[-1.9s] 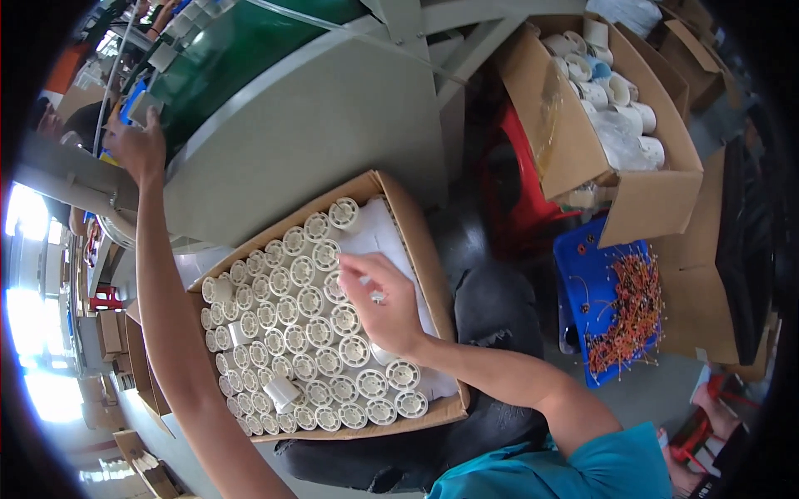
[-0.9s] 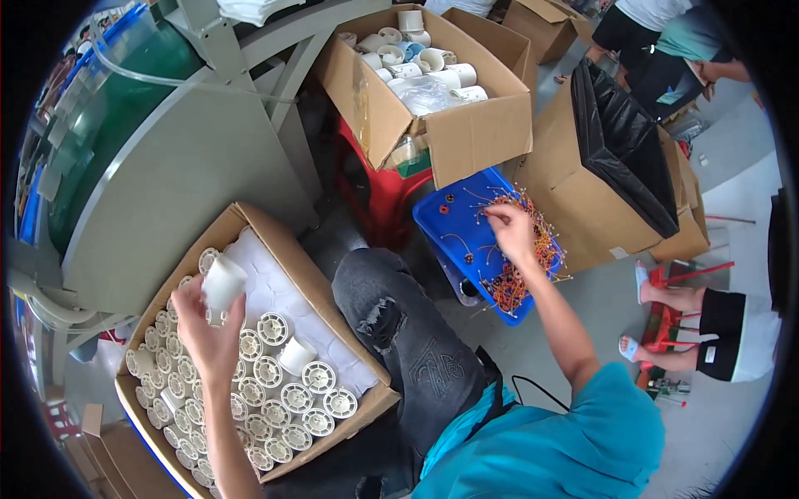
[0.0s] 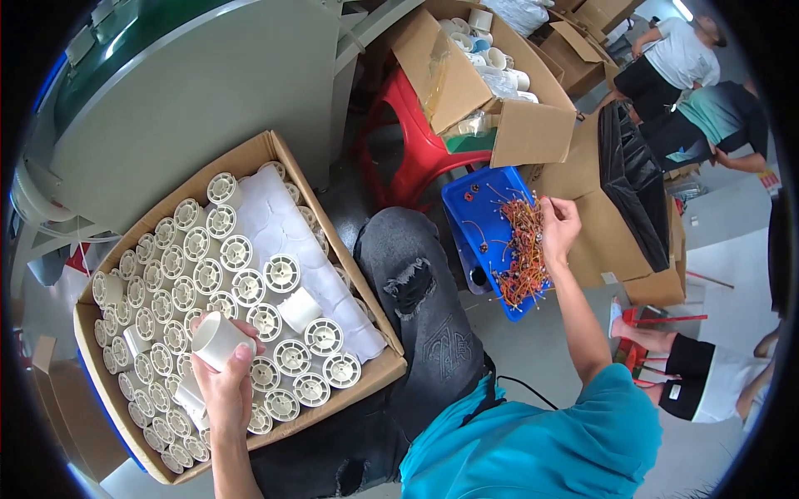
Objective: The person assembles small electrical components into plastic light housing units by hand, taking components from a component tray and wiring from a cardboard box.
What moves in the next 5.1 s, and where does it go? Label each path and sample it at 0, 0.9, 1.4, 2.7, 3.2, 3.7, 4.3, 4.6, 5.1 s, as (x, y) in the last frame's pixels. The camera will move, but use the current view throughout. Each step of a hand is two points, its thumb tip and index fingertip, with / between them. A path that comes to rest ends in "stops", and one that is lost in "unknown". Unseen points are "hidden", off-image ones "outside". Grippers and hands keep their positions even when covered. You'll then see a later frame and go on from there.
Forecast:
white plastic light housing: (221, 342) (193, 354) (190, 360) (209, 341) (204, 341) (206, 339) (223, 343) (232, 345) (233, 342)
small component with orange wires: (538, 215) (230, 289) (236, 320) (233, 334) (232, 328) (232, 337) hidden hidden hidden
left hand: (241, 343)/(224, 315) (237, 350)/(197, 325) (236, 353)/(194, 329) (230, 335)/(195, 310) (229, 337)/(192, 311) (229, 338)/(193, 311) (233, 337)/(207, 314) (235, 345)/(217, 315) (241, 339)/(217, 314)
right hand: (540, 200)/(544, 202) (232, 291)/(218, 283) (230, 297)/(225, 304) (248, 343)/(220, 322) (246, 336)/(222, 318) (249, 342)/(224, 327) (240, 346)/(222, 330) (241, 353)/(228, 340) (240, 344)/(230, 338)

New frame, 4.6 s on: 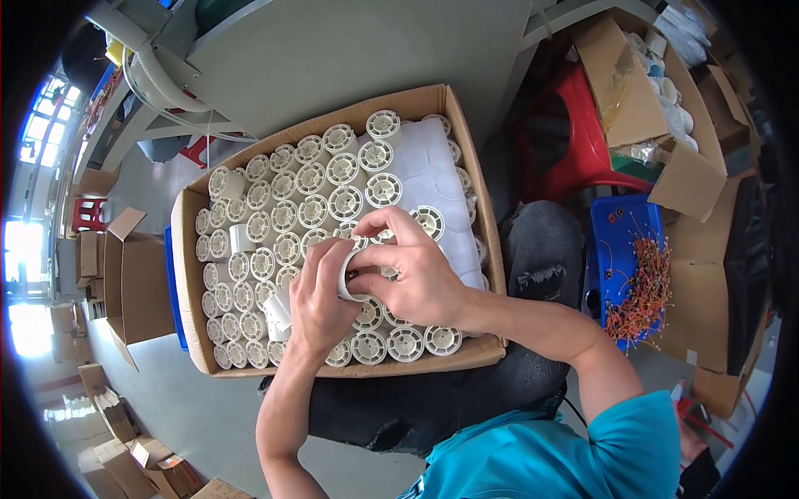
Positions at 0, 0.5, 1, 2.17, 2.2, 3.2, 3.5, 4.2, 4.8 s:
white plastic light housing: (353, 274) (355, 272) (361, 271) (344, 258) (341, 254) outside stops
white plastic light housing: (383, 125) (383, 125) (383, 125) (383, 125) (383, 125) (383, 125) (389, 122) (344, 244) (358, 287)
small component with orange wires: hidden hidden hidden hidden hidden hidden (632, 270) (610, 267) (456, 231)
left hand: (352, 275)/(349, 241) (361, 271)/(349, 240) (363, 280)/(355, 242) (374, 252)/(343, 220) (369, 245)/(336, 213) (386, 113)/(384, 93) (390, 131)/(379, 96) (321, 253)/(336, 229) (386, 309)/(380, 257)
right hand: (359, 285)/(351, 268) (361, 276)/(354, 267) (363, 277)/(356, 269) (386, 234)/(375, 211) (388, 228)/(378, 202) (458, 152)/(456, 128) (444, 144)/(444, 121) (605, 271)/(611, 263) (460, 229)/(457, 208)

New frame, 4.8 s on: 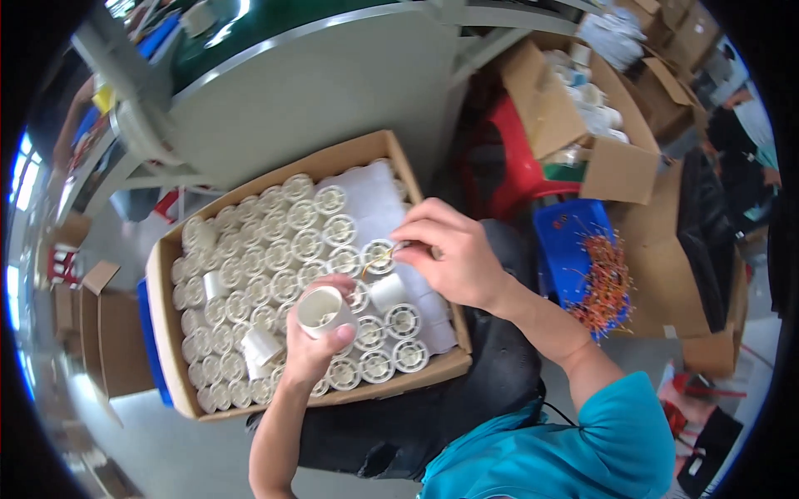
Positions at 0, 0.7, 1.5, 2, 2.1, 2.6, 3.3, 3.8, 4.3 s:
white plastic light housing: (325, 313) (308, 325) (314, 305) (302, 305) (293, 304) (318, 304) (323, 311) stops
small component with orange wires: (396, 247) (328, 272) (336, 259) (326, 275) (324, 276) (322, 290) (320, 306) (321, 305) hidden
left hand: (351, 327)/(341, 287) (336, 355)/(326, 312) (346, 313)/(315, 279) (335, 303)/(298, 277) (323, 300)/(287, 275) (321, 301)/(309, 275) (326, 305)/(315, 279) (327, 305)/(316, 277) (322, 311)/(315, 279)
right hand: (406, 252)/(400, 234) (340, 284)/(327, 274) (345, 271)/(340, 249) (340, 282)/(330, 262) (342, 282)/(330, 265) (327, 312)/(319, 297) (327, 312)/(320, 303) (329, 315)/(320, 303) (323, 314)/(314, 306)

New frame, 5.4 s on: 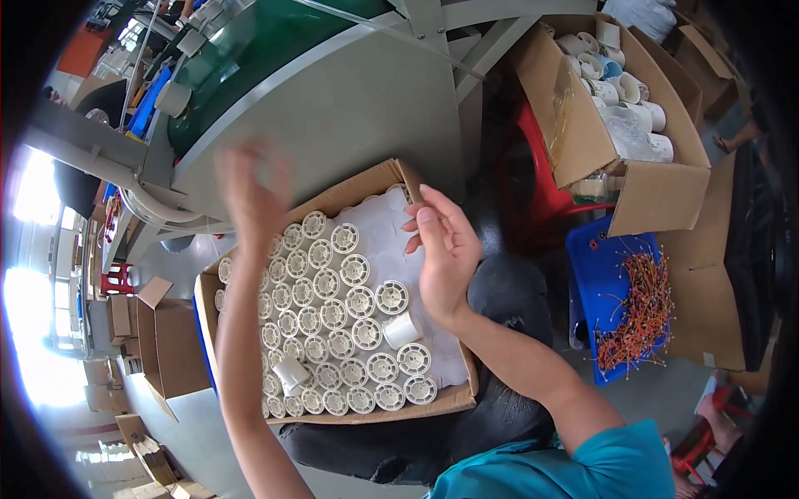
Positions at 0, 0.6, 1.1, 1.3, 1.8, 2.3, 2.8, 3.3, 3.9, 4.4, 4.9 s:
white plastic light housing: (345, 238) (339, 244) (321, 328) (318, 339) (330, 363) (307, 352) (290, 360) (291, 342) (308, 343) (295, 340) (326, 348)
small component with orange wires: hidden hidden hidden (623, 303) (528, 312) (333, 312) (333, 310) (326, 338) (324, 346) (327, 346) hidden
left hand: (279, 157)/(259, 142) (343, 253)/(325, 229) (319, 335)/(319, 305) (321, 343)/(321, 308) (342, 376)/(348, 338) (343, 352)/(308, 327) (329, 358)/(290, 332) (323, 332)/(285, 312) (332, 338)/(303, 315) (325, 333)/(293, 313) (345, 346)/(322, 318)
right hand: (423, 214)/(417, 192) (488, 247)/(488, 224) (633, 294)/(631, 283) (632, 305)/(628, 295) (591, 268)/(590, 265) (338, 323)/(321, 309) (336, 318)/(328, 305) (344, 333)/(327, 325) (338, 347)/(319, 339) (342, 346)/(324, 340) (336, 352)/(325, 343)

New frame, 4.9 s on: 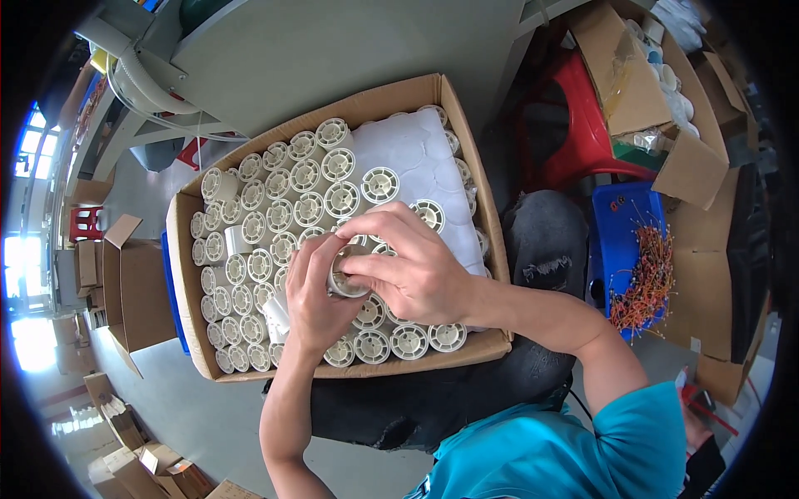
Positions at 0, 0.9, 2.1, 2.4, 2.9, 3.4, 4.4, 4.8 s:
white plastic light housing: (348, 273) (354, 285) outside outside outside stops
white plastic light housing: (426, 216) (426, 216) (426, 216) (426, 216) (395, 232) (360, 250) (357, 277) (306, 241)
small component with orange wires: hidden hidden hidden hidden hidden (635, 218) (532, 173) (466, 190)
left hand: (361, 277)/(344, 234) (361, 278)/(352, 244) outside outside (428, 234)/(410, 216) (347, 257)/(351, 219) (371, 296)/(352, 240) (335, 250)/(308, 220)
right hand: (361, 279)/(352, 263) (356, 291)/(349, 277) (397, 173)/(395, 144) (456, 122)/(446, 102) (464, 114)/(455, 95) (632, 227)/(636, 215) (555, 198)/(550, 193) (357, 251)/(346, 243)

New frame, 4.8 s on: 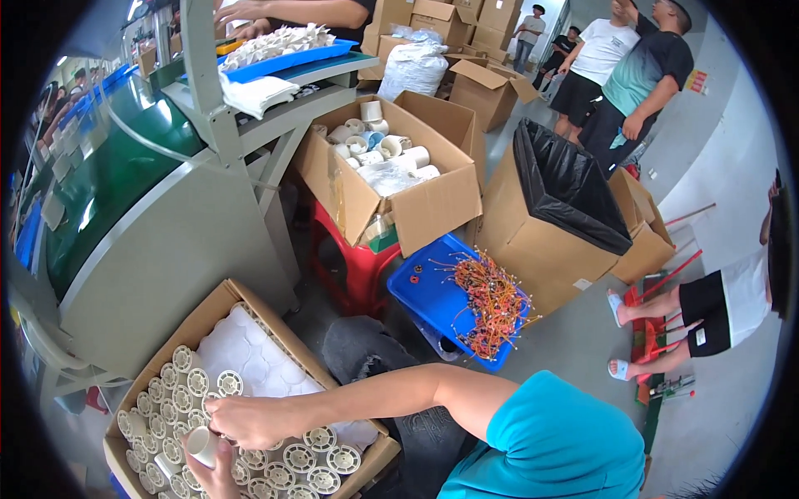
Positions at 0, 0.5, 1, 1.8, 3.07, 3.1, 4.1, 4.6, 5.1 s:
white plastic light housing: (205, 447) (202, 450) (190, 448) (226, 445) (169, 394) (149, 376) (58, 222) stops
white plastic light housing: (230, 384) (230, 384) (230, 384) (230, 384) hidden hidden hidden (236, 435) (217, 437)
small component with orange wires: (275, 361) (229, 415) (218, 428) (229, 447) (173, 402) (152, 384) hidden hidden hidden
small component with orange wires: hidden hidden hidden hidden hidden hidden hidden (446, 271) (480, 253)
left hand: (226, 445)/(199, 432) (234, 448)/(196, 434) (218, 440)/(177, 431) (243, 444)/(211, 427) (193, 399)/(152, 381) (170, 381)/(131, 363) (240, 387)/(215, 370) (235, 441)/(222, 422) (214, 440)/(212, 427)
right hand: (241, 439)/(231, 437) (237, 419)/(218, 410) (232, 429)/(213, 416) (241, 450)/(226, 442) (220, 417)/(203, 403) (220, 408)/(204, 395) (234, 318)/(224, 308) (446, 281)/(443, 271) (478, 252)/(479, 255)

